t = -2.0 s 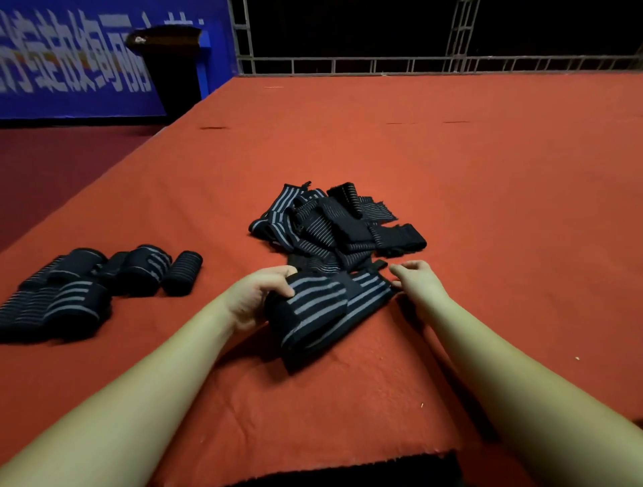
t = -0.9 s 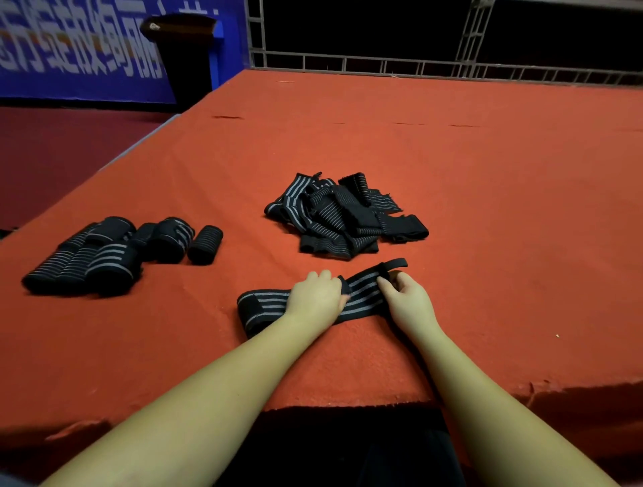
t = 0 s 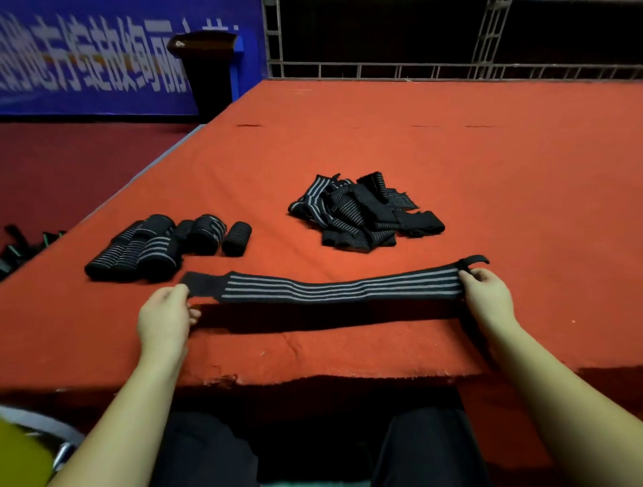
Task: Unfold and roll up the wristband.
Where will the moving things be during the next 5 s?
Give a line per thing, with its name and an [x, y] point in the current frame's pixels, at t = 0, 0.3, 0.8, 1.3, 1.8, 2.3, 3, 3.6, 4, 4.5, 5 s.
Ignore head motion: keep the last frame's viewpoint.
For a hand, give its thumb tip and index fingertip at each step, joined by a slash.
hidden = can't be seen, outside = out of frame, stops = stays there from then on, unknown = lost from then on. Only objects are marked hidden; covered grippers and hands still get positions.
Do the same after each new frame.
black wrist wrap with wide grey stripes: [332, 290] [343, 310] [344, 311] [334, 310] stops
black wrist wrap with wide grey stripes: [313, 199] [313, 199] [313, 199] [313, 199] [313, 190] [295, 195] [271, 175] [293, 116] [301, 93] [322, 178] [337, 241]
left hand: [184, 288]/[192, 297] [202, 309]/[204, 323] [215, 307]/[202, 290] [302, 217]/[307, 220] [304, 202]/[291, 196] [275, 199]/[272, 198] [248, 171]/[247, 167] [277, 103]/[277, 99] [296, 37]/[282, 45] [270, 165]/[286, 197] [269, 289]/[278, 278]
right hand: [462, 271]/[457, 279] [476, 295]/[474, 299] [472, 289]/[485, 282] [338, 230]/[337, 227] [314, 220]/[317, 209] [341, 200]/[342, 207] [340, 207]/[340, 212] [337, 152]/[321, 169] [349, 141]/[298, 171] [384, 158]/[384, 144] [432, 186]/[432, 180]

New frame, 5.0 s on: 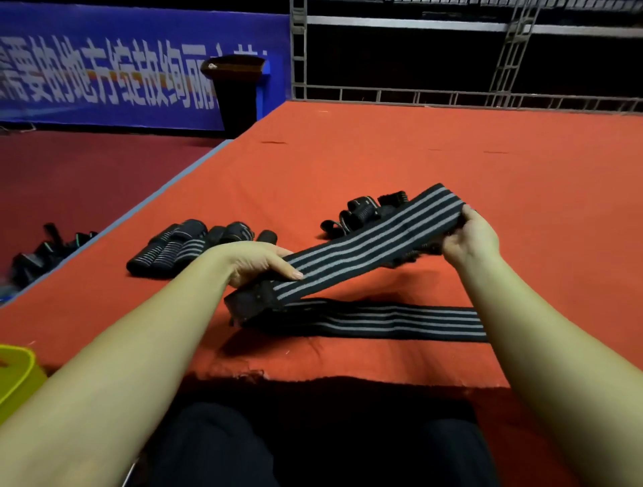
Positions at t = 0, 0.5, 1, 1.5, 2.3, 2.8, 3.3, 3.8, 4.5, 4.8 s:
black wrist wrap with wide grey stripes: [382, 321] [382, 321] [382, 321] [382, 321] [367, 333] [367, 327] [373, 317] [375, 205] [388, 175] [377, 223]
black wrist wrap with wide grey stripes: [362, 251] [366, 290] [373, 304] [374, 314] [368, 315] [368, 316] [376, 311] [378, 204] [387, 179] [378, 222]
left hand: [301, 289]/[306, 281] [262, 308]/[249, 310] [262, 305]/[254, 299] [254, 296]/[243, 292] [240, 298]/[222, 290] [244, 305]/[232, 289] [384, 243]/[376, 233] [403, 41]/[418, 72] outside [346, 96]/[372, 88]
right hand: [453, 205]/[452, 200] [491, 251]/[490, 256] [504, 278]/[504, 280] [503, 305]/[504, 309] [492, 320]/[493, 329] [489, 319]/[496, 330] [435, 247]/[438, 241] [440, 50]/[413, 71] outside [408, 105]/[380, 64]

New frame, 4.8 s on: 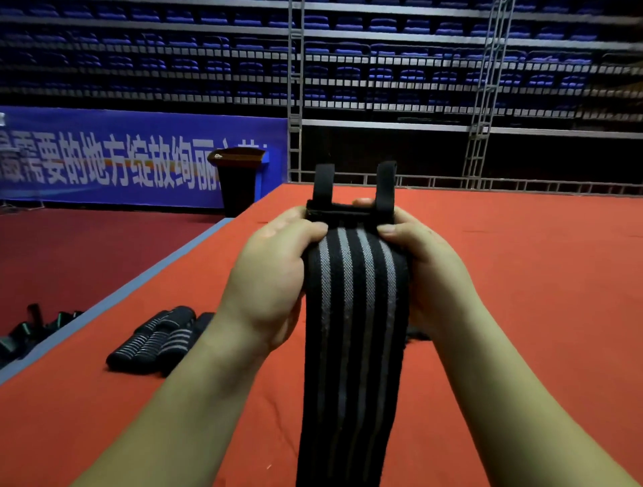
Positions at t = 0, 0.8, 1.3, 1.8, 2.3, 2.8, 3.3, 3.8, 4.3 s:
black wrist wrap with wide grey stripes: [352, 341] [320, 433] [323, 439] [328, 459] [321, 457] [319, 451] [328, 447] [316, 453] [317, 444]
black wrist wrap with wide grey stripes: [354, 336] [319, 425] [320, 432] [323, 452] [318, 453] [316, 446] [323, 444] [313, 449] [314, 441]
left hand: [322, 229]/[343, 221] [307, 388]/[317, 361] [310, 413]/[317, 388] [312, 431]/[320, 405] [316, 407]/[316, 418] [301, 413]/[310, 398] [305, 414]/[316, 397] [298, 424]/[310, 412] [296, 410]/[304, 406]
right hand: [373, 238]/[348, 208] [346, 358]/[346, 374] [346, 393]/[328, 372] [342, 435]/[340, 408] [360, 393]/[347, 424] [334, 411]/[320, 390] [341, 408]/[327, 393] [337, 429]/[333, 418] [333, 408]/[312, 389]

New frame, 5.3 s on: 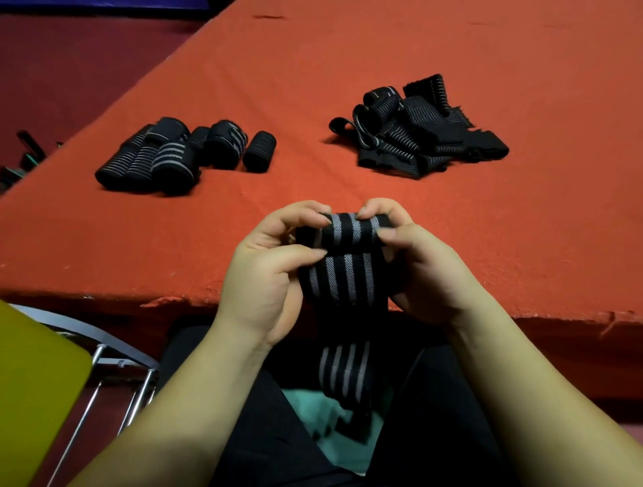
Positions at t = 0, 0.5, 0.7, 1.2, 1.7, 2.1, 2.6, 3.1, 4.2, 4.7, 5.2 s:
black wrist wrap with wide grey stripes: [347, 258] [345, 247] [350, 249] [353, 247] [353, 259] [352, 260] [354, 259] [351, 260] [347, 263] stops
left hand: [323, 256]/[327, 226] [321, 212]/[329, 214] [337, 231]/[332, 210] [345, 222]/[336, 217] [332, 218]/[346, 229] [343, 244]/[350, 213] [333, 225]/[346, 225] [339, 253]/[348, 208] [336, 250]/[339, 224] [330, 236]/[340, 230] [330, 239]/[337, 232]
right hand: [365, 228]/[359, 217] [363, 227]/[349, 190] [363, 218]/[348, 200] [369, 216]/[355, 208] [365, 236]/[357, 220] [374, 214]/[351, 229] [369, 234]/[364, 213] [388, 205]/[344, 259] [376, 213]/[339, 229] [365, 236]/[357, 214] [362, 264]/[352, 231]

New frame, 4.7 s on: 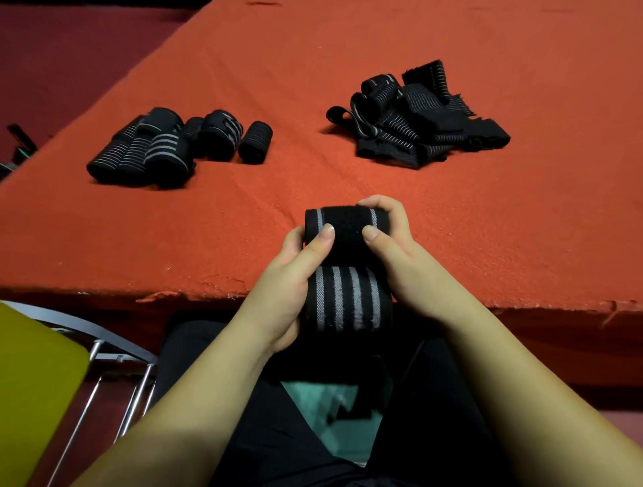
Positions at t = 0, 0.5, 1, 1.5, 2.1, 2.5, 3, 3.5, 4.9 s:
black wrist wrap with wide grey stripes: [348, 253] [345, 257] [346, 249] [334, 254] [288, 217] [268, 208] [296, 204] [310, 202] [337, 204]
black wrist wrap with wide grey stripes: [348, 253] [345, 257] [346, 249] [334, 254] [290, 219] [271, 210] [296, 204] [310, 202] [337, 204]
left hand: [329, 228]/[339, 222] [328, 230]/[336, 224] [334, 241]/[337, 233] [327, 221]/[331, 235] [283, 200]/[282, 203] [263, 196]/[246, 192] [301, 222]/[273, 180] [290, 202]/[290, 181] [329, 227]/[332, 181]
right hand: [364, 227]/[356, 205] [362, 256]/[351, 223] [361, 227]/[349, 215] [351, 252]/[341, 214] [329, 260]/[340, 274] [350, 246]/[330, 239] [356, 236]/[345, 227] [361, 232]/[343, 220] [346, 179]/[315, 183]

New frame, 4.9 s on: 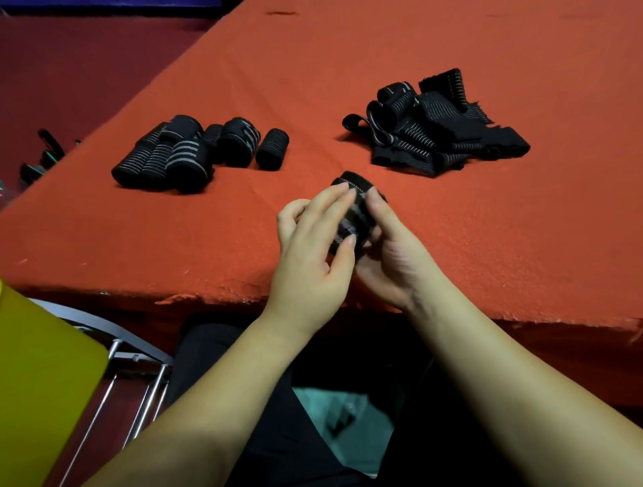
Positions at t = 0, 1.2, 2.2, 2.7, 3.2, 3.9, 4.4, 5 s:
black wrist wrap with wide grey stripes: [354, 213] [225, 175] [225, 167] stops
black wrist wrap with wide grey stripes: [354, 213] [225, 175] [225, 167] stops
black wrist wrap with thin pinstripes: [449, 117] [449, 117] [449, 117] [449, 117] [449, 116] [440, 116] [399, 147] [376, 176]
black wrist wrap with thin grey ribs: hidden hidden hidden [425, 148] [425, 148] [448, 153] [441, 169] [440, 133]
left hand: [345, 235]/[349, 190] [239, 198]/[204, 167] [230, 196]/[220, 183] [375, 165]/[382, 164] [442, 112]/[435, 124] [422, 99]/[424, 95] [378, 130]/[395, 115] [338, 126]/[343, 121]
right hand: [364, 188]/[332, 191] [227, 158]/[226, 167] [255, 176]/[247, 163] [421, 171]/[417, 163] [461, 140]/[480, 137] [449, 159]/[459, 142] [431, 148]/[429, 140] [468, 99]/[470, 80]

